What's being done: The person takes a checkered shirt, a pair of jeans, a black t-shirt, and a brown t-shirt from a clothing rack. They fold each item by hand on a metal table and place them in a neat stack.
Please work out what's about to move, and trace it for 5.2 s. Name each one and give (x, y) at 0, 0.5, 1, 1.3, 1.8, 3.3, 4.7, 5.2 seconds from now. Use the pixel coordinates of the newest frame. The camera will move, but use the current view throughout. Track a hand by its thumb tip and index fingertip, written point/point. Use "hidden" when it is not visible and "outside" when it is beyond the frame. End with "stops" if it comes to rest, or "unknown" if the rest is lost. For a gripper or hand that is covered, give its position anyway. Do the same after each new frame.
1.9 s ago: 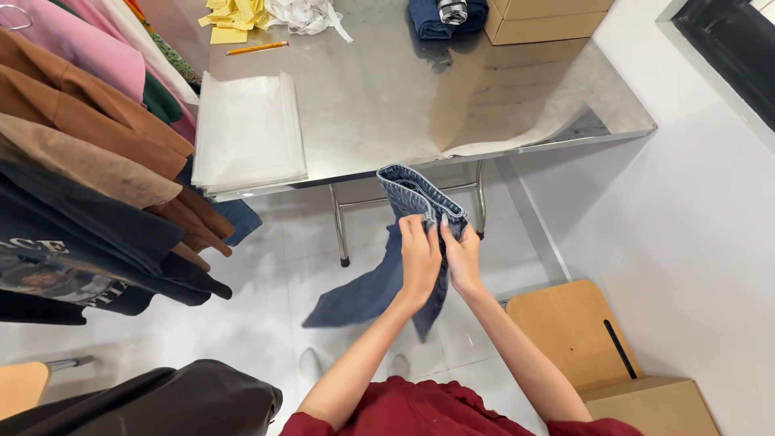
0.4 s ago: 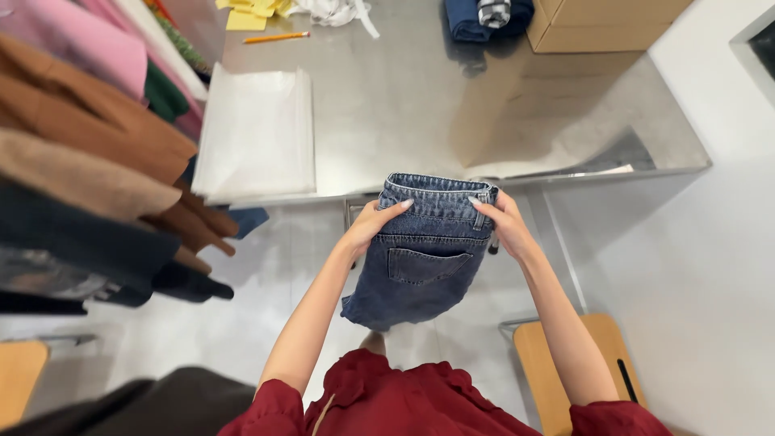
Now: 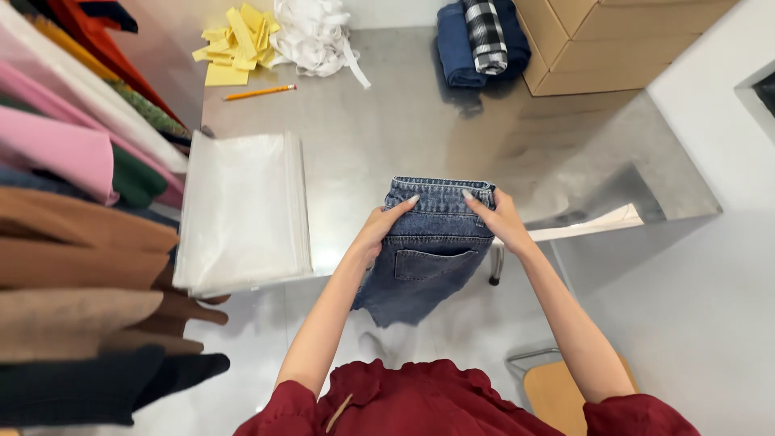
blue denim jeans: (430, 248) (433, 185) (442, 135) (438, 141) (438, 142) (429, 178) (435, 173) (431, 186)
left hand: (425, 199)/(404, 210) (432, 105)/(415, 120) (432, 28)/(419, 23) (428, 53)/(418, 42) (423, 68)/(415, 57) (413, 123)/(399, 116) (418, 157)/(412, 132) (412, 168)/(411, 114)
right hand: (465, 196)/(468, 192) (474, 111)/(478, 109) (478, 26)/(483, 20) (462, 60)/(467, 48) (453, 69)/(457, 53) (438, 141)/(431, 121) (439, 144)/(443, 114) (438, 159)/(430, 126)

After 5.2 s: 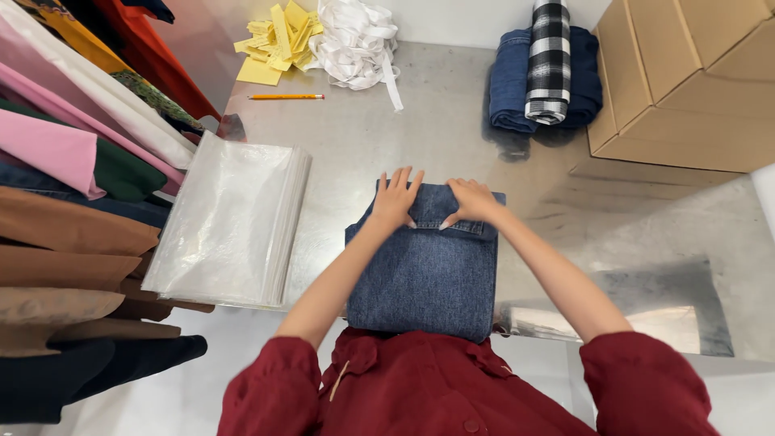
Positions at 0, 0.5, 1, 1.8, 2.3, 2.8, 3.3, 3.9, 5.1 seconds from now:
blue denim jeans: (426, 257) (429, 249) (435, 257) (426, 253) (425, 241) (430, 244) (427, 246) (434, 243) (436, 237)
left hand: (410, 230)/(422, 172) (410, 207)/(418, 172) (408, 213)/(423, 196) (415, 249)/(429, 191) (405, 211)/(421, 166) (406, 213)/(416, 199) (418, 257)/(416, 230) (415, 232)/(411, 179) (395, 234)/(385, 230)
right hand: (441, 229)/(444, 186) (445, 205)/(451, 177) (444, 241)/(446, 191) (436, 239)/(449, 199) (435, 204)/(442, 179) (453, 226)/(445, 195) (436, 242)/(433, 197) (439, 226)/(438, 181) (457, 224)/(443, 171)

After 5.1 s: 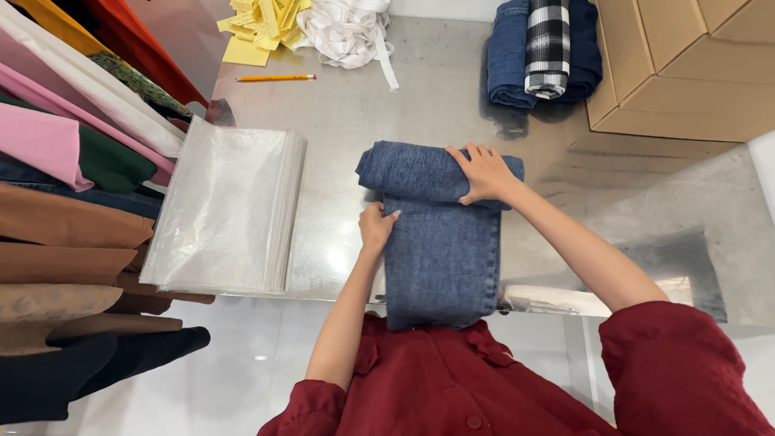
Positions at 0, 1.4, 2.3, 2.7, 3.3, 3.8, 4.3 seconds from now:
blue denim jeans: (441, 216) (435, 207) (454, 212) (447, 203) (437, 188) (436, 195) (439, 205)
left hand: (398, 214)/(387, 212) (402, 165)/(412, 148) (435, 224)/(422, 194) (426, 206)/(422, 167) (409, 196)/(406, 173) (398, 193)/(414, 170) (418, 232)/(417, 189)
right hand: (462, 202)/(446, 148) (459, 203)/(450, 154) (442, 191)/(439, 159) (448, 179)/(454, 146) (453, 186)/(446, 143) (455, 210)/(440, 192) (452, 206)/(456, 181)

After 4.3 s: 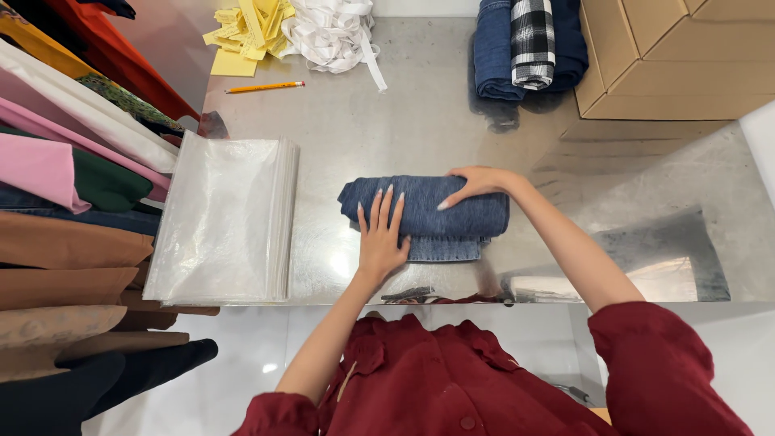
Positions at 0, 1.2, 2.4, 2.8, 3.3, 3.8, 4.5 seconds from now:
blue denim jeans: (426, 210) (415, 170) (430, 167) (467, 155) (534, 61) outside (574, 5)
left hand: (408, 238)/(404, 195) (431, 162)/(425, 184) (434, 163)/(425, 193) (484, 139)/(453, 168) (528, 77)/(499, 86) outside/(533, 12) (566, 13)/(540, 12)
right hand: (439, 210)/(442, 184) (418, 211)/(436, 164) (428, 167)/(443, 165) (469, 166)/(477, 154) (548, 94)/(531, 101) outside/(589, 16) (581, 63)/(573, 87)

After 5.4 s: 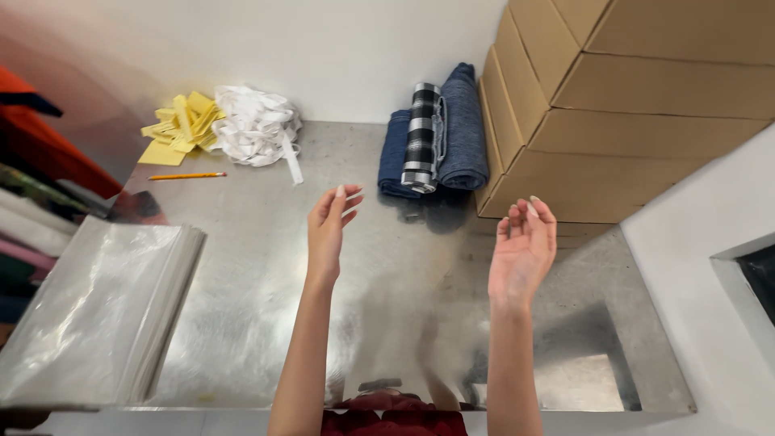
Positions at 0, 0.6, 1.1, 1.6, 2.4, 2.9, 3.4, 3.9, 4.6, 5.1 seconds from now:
left hand: (342, 189)/(358, 188) outside/(39, 392) outside outside outside outside outside outside outside outside
right hand: (532, 213)/(535, 205) (288, 384)/(291, 371) outside outside outside outside outside outside outside outside

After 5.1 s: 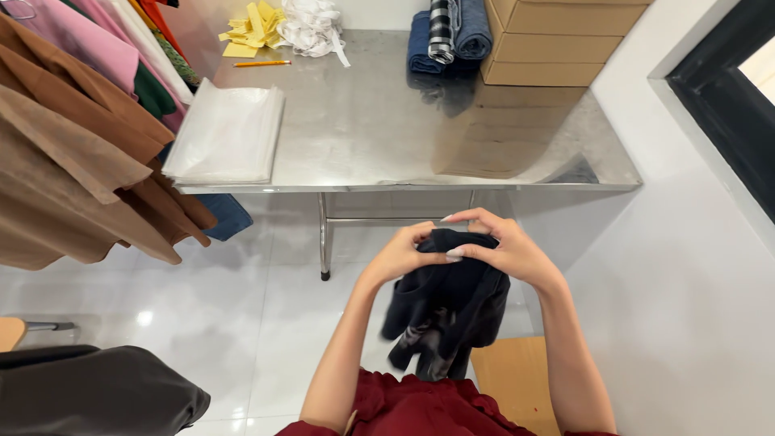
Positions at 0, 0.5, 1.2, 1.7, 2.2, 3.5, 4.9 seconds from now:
black printed t-shirt: (446, 303) (443, 298) (485, 264) (509, 302) (534, 293) (556, 313) (471, 227)
left hand: (452, 261)/(443, 251) (476, 259)/(462, 243) (416, 227)/(408, 230) (448, 254)/(447, 244) (464, 224)/(459, 224) (532, 264)/(530, 251) (440, 178)/(440, 173)
right hand: (460, 253)/(454, 223) (478, 239)/(478, 231) (593, 242)/(591, 245) (642, 268)/(632, 264) (641, 305)/(634, 310) (590, 282)/(583, 261) (520, 186)/(519, 178)

